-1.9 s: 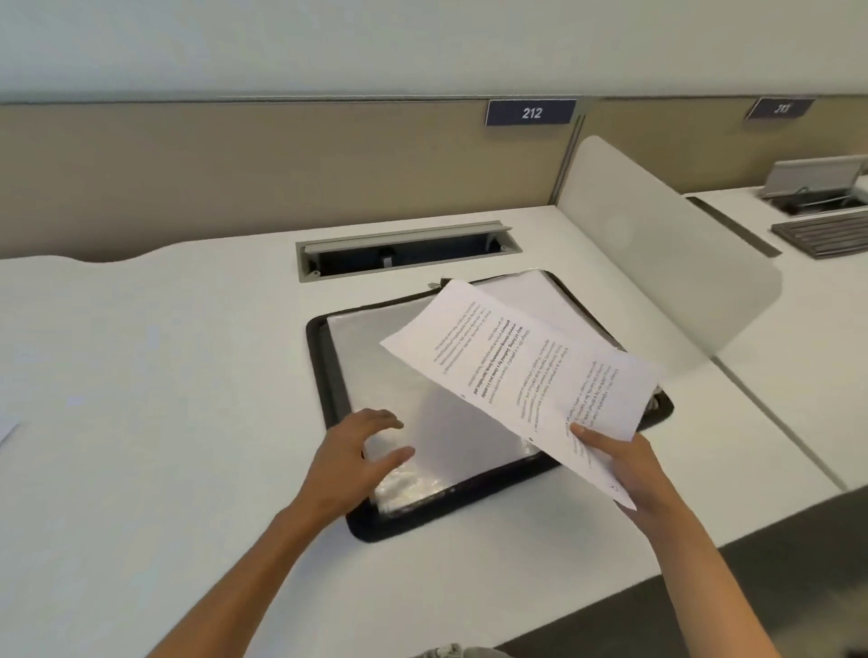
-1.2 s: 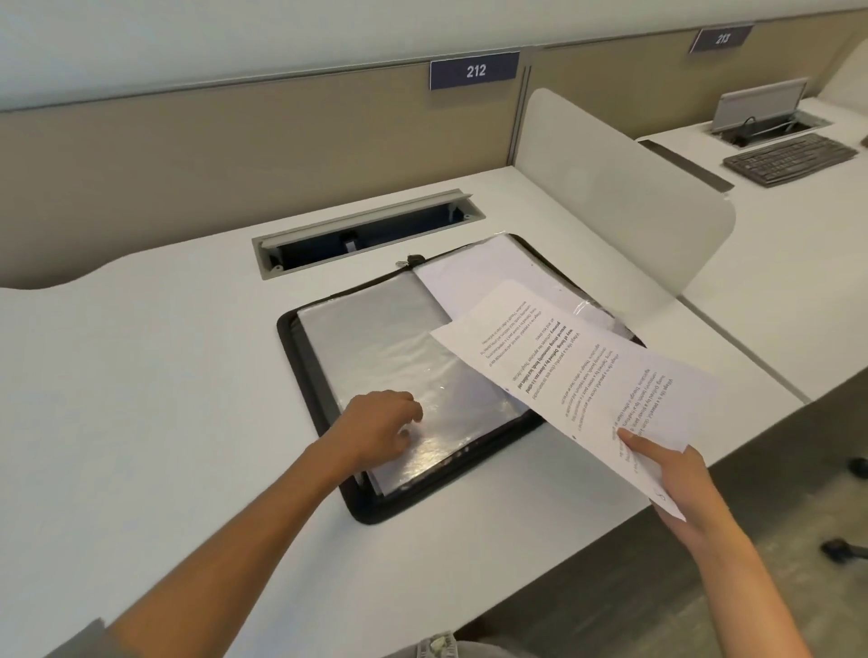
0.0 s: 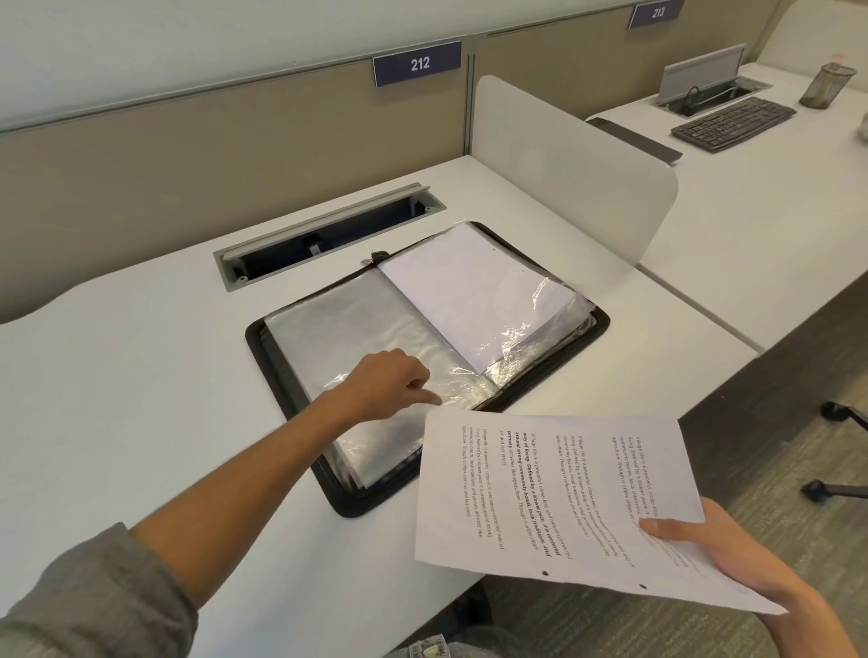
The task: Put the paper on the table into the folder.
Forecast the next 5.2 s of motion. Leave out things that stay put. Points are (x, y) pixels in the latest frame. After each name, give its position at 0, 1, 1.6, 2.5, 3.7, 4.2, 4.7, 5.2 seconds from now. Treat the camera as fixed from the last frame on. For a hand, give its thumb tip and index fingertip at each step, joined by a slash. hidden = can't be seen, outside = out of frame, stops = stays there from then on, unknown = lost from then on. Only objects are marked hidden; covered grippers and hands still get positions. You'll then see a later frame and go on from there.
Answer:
printed paper sheet: (563, 499) (545, 475) (533, 469) (490, 469) (378, 378) (350, 348) (351, 347) (363, 307)
left hand: (441, 397)/(401, 392) (403, 425)/(404, 390) (358, 422)/(374, 419) (340, 449)/(345, 449) (359, 461)/(375, 437) (370, 453)/(375, 441) (365, 455)/(370, 439) (385, 389)/(401, 355)
right hand: (659, 557)/(618, 508) (606, 538)/(596, 504) (581, 530)/(590, 504) (535, 525)/(548, 520) (435, 425)/(436, 404) (405, 399)/(395, 407) (404, 417)/(414, 395) (429, 341)/(426, 336)

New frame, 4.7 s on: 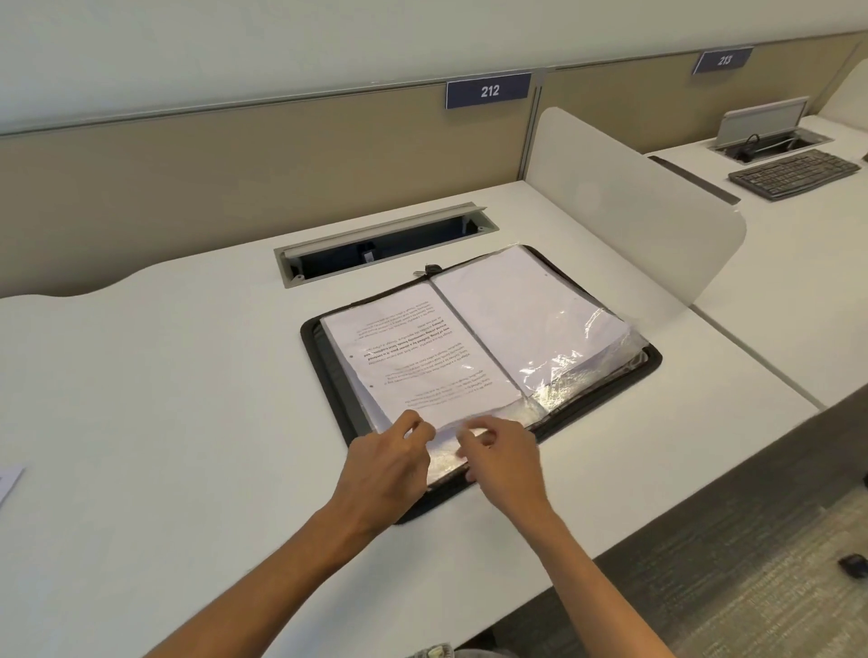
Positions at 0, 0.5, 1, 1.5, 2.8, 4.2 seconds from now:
printed paper sheet: (414, 355) (425, 317) (527, 310) stops
printed paper sheet: hidden hidden hidden outside outside (301, 444)
left hand: (417, 463)/(424, 448) (451, 400)/(470, 368) (425, 377)/(427, 362) (275, 434)/(278, 425) outside (248, 411)/(269, 401)
right hand: (459, 430)/(468, 410) (493, 358)/(490, 353) (569, 341)/(605, 316) (365, 409)/(368, 378) outside (430, 449)/(433, 417)

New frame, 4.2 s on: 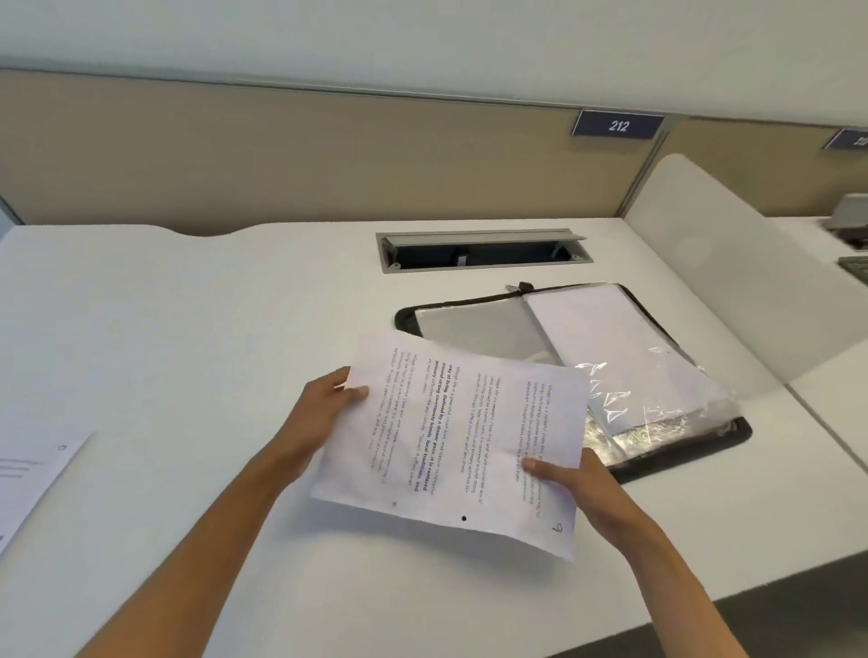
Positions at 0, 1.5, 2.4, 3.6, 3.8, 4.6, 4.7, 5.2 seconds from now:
printed paper sheet: (458, 434) (735, 520) (722, 577) (653, 545) (627, 520) (530, 380) (536, 369) (523, 370)
left hand: (365, 385)/(383, 380) (543, 435)/(545, 433) (530, 421)/(534, 431) (504, 467)/(508, 471) (490, 474)/(504, 479) (524, 482)/(544, 462) (525, 486)/(546, 465) (533, 451)/(544, 442)
right hand: (529, 465)/(529, 434) (770, 595)/(756, 572) (743, 656)/(731, 622) (650, 635)/(661, 626) (614, 580)/(627, 566) (551, 444)/(543, 442) (540, 424)/(529, 432) (545, 468)/(570, 425)

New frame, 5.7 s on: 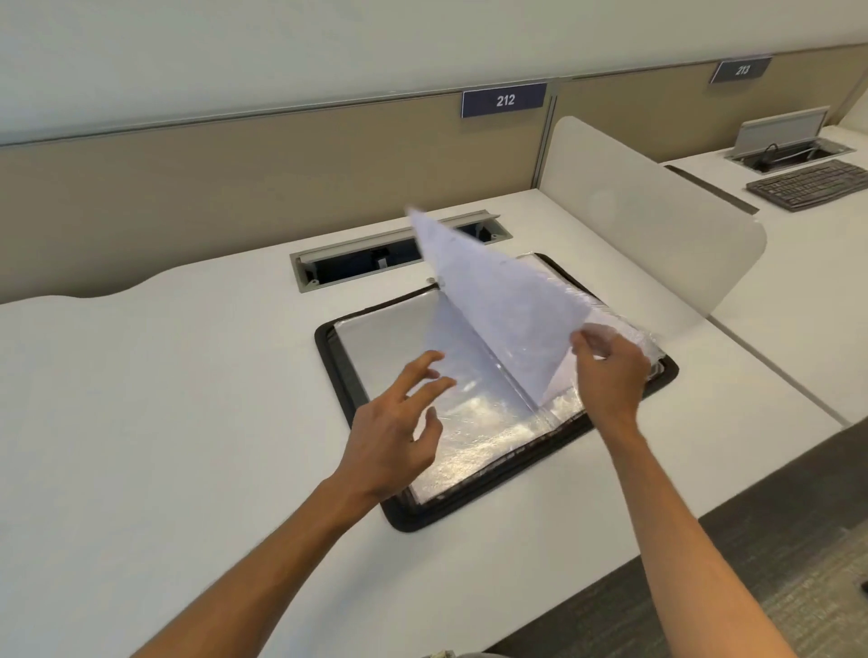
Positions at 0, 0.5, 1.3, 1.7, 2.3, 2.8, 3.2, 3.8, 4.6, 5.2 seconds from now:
printed paper sheet: (509, 309) (548, 322) (539, 321) stops
printed paper sheet: hidden hidden outside outside outside outside (157, 480) (381, 387) (539, 368) (594, 421)
left hand: (435, 412)/(454, 385) (361, 408)/(370, 386) (2, 602)/outside outside outside (98, 566)/(123, 541) (199, 529)/(191, 500) (287, 424)/(284, 402) (453, 434)/(453, 435) (450, 424)/(451, 430)
right hand: (580, 335)/(583, 322) (538, 383)/(573, 365) (209, 551)/(213, 525) (193, 551)/(194, 523) (191, 544)/(193, 517) (144, 455)/(166, 493) (269, 459)/(268, 441) (441, 409)/(438, 383) (568, 409)/(576, 389) (637, 478)/(647, 444)

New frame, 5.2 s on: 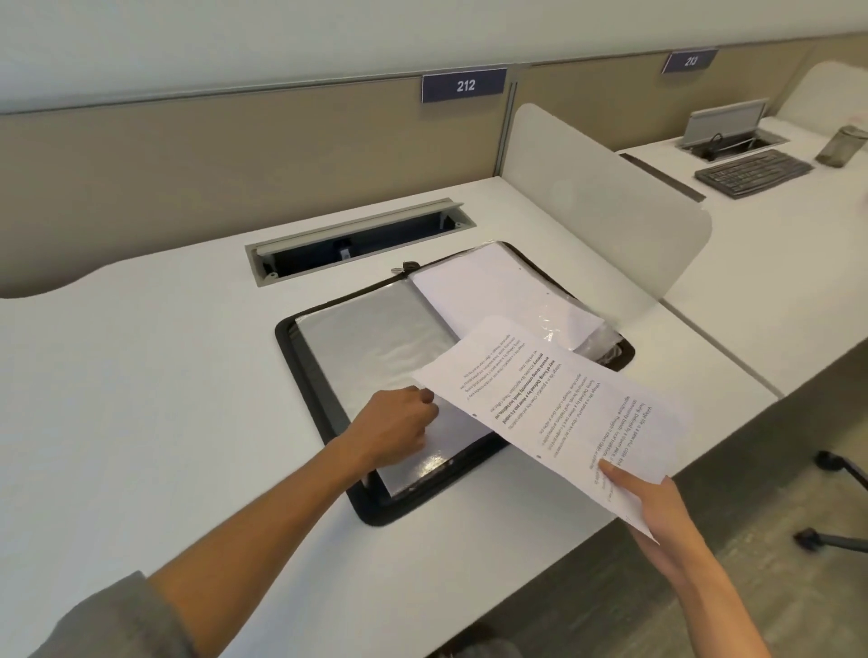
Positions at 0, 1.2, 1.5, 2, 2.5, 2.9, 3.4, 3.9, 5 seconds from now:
printed paper sheet: (556, 407) (571, 494) (577, 479) (559, 485) (516, 485) (526, 496) (514, 495) (505, 499) hidden
left hand: (418, 416)/(419, 422) (417, 410)/(438, 396) (412, 427)/(436, 400) (416, 424)/(418, 423) (399, 437)/(402, 439) (390, 430)/(387, 433) (398, 434)/(401, 417) (386, 427)/(390, 428) (412, 412)/(399, 424)
right hand: (597, 458)/(607, 425) (635, 561)/(622, 522) (626, 549)/(623, 518) (604, 559)/(614, 532) (556, 533)/(567, 516) (567, 562)/(578, 550) (539, 568)/(556, 545) (538, 567)/(546, 545) unknown

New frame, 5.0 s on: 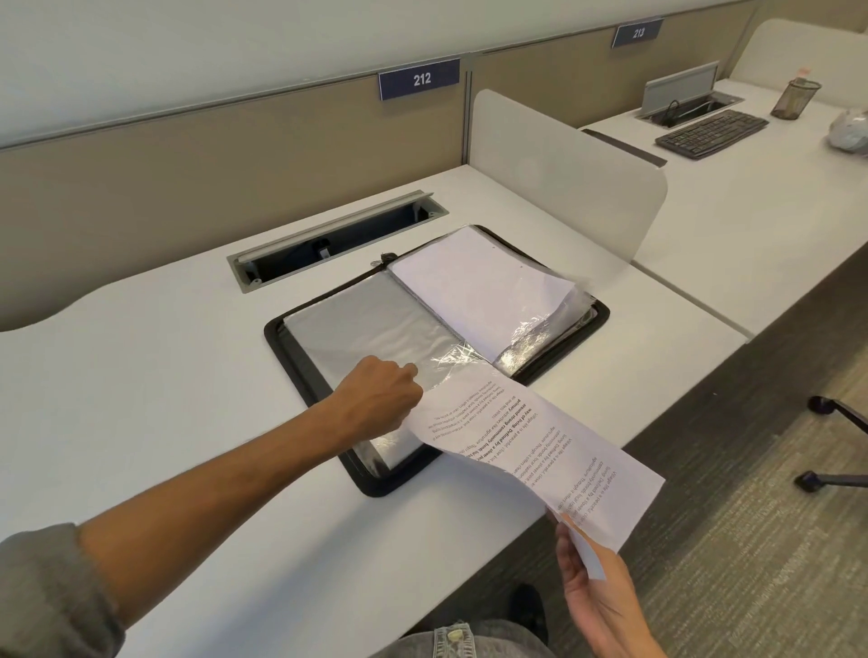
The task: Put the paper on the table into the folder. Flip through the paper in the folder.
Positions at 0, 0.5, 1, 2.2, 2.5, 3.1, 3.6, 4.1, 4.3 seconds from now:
printed paper sheet: hidden hidden (505, 440) (392, 362) (376, 346) (379, 341) (383, 353) stops
left hand: (399, 385)/(387, 397) (382, 393)/(379, 405) (385, 423)/(404, 397) (393, 435)/(393, 421) (385, 436)/(392, 422) (405, 429)/(398, 425) (328, 333)/(303, 321) (383, 287)/(351, 281) (389, 287)/(352, 280)

